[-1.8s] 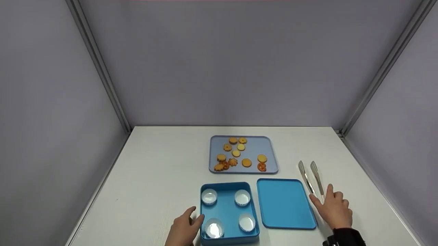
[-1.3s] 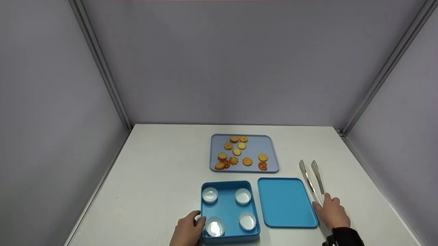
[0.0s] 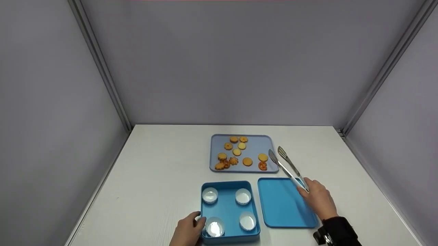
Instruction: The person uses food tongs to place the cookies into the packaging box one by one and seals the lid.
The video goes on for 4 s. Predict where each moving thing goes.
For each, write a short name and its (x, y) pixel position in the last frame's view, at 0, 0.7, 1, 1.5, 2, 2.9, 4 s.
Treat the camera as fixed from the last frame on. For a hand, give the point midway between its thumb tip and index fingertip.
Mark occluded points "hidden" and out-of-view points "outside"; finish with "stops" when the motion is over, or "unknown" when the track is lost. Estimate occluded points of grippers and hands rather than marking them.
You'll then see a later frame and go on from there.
metal food tongs: (292, 172) (278, 166) (277, 165) (277, 164) (276, 176) (265, 206) (262, 205)
round golden cookie: (263, 157) (263, 157) (265, 156) (265, 154) (254, 158) (242, 192) (241, 194)
right hand: (300, 184) (286, 181) (286, 179) (286, 178) (287, 188) (282, 220) (277, 221)

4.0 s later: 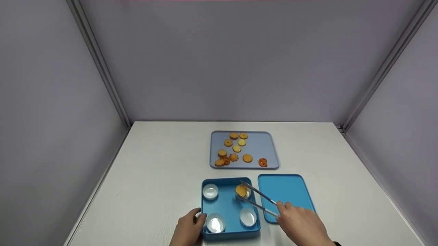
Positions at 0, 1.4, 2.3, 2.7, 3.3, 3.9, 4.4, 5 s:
metal food tongs: (263, 202) (269, 168) (264, 167) (264, 167) (264, 168) (263, 171) (258, 182) (248, 191)
round golden cookie: (248, 158) (248, 158) (248, 158) (249, 157) (249, 157) (246, 154) (237, 160) (225, 168)
right hand: (278, 217) (280, 182) (274, 180) (273, 180) (273, 182) (272, 186) (269, 196) (259, 206)

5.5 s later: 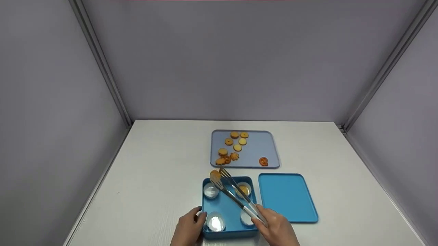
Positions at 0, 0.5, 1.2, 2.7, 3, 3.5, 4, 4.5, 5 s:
metal food tongs: (238, 197) (235, 202) (234, 203) (233, 205) (233, 205) (235, 202) (242, 196) (250, 188) (252, 172)
round golden cookie: (216, 175) (211, 182) (213, 186) (212, 191) stops
right hand: (252, 213) (248, 216) (248, 220) (246, 219) (246, 219) (249, 217) (254, 211) (262, 202) (262, 185)

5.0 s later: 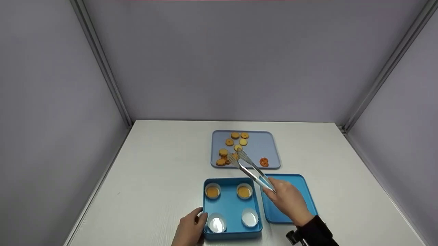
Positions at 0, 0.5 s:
metal food tongs: (253, 172) (245, 165)
right hand: (263, 186) (255, 180)

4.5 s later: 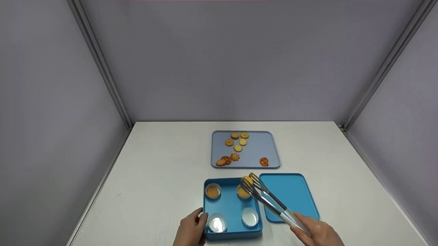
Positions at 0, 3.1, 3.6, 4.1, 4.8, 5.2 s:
metal food tongs: (273, 204) hidden (278, 222) (276, 210) (271, 181) hidden
round golden cookie: (247, 181) (254, 218) stops

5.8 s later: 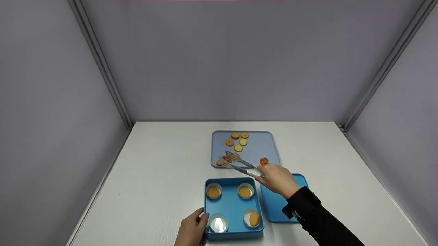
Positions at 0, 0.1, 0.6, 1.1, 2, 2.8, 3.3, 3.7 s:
scalloped golden cookie: (220, 162) (220, 162) (220, 162) (221, 161) (223, 161) (225, 159) (228, 155) (231, 151)

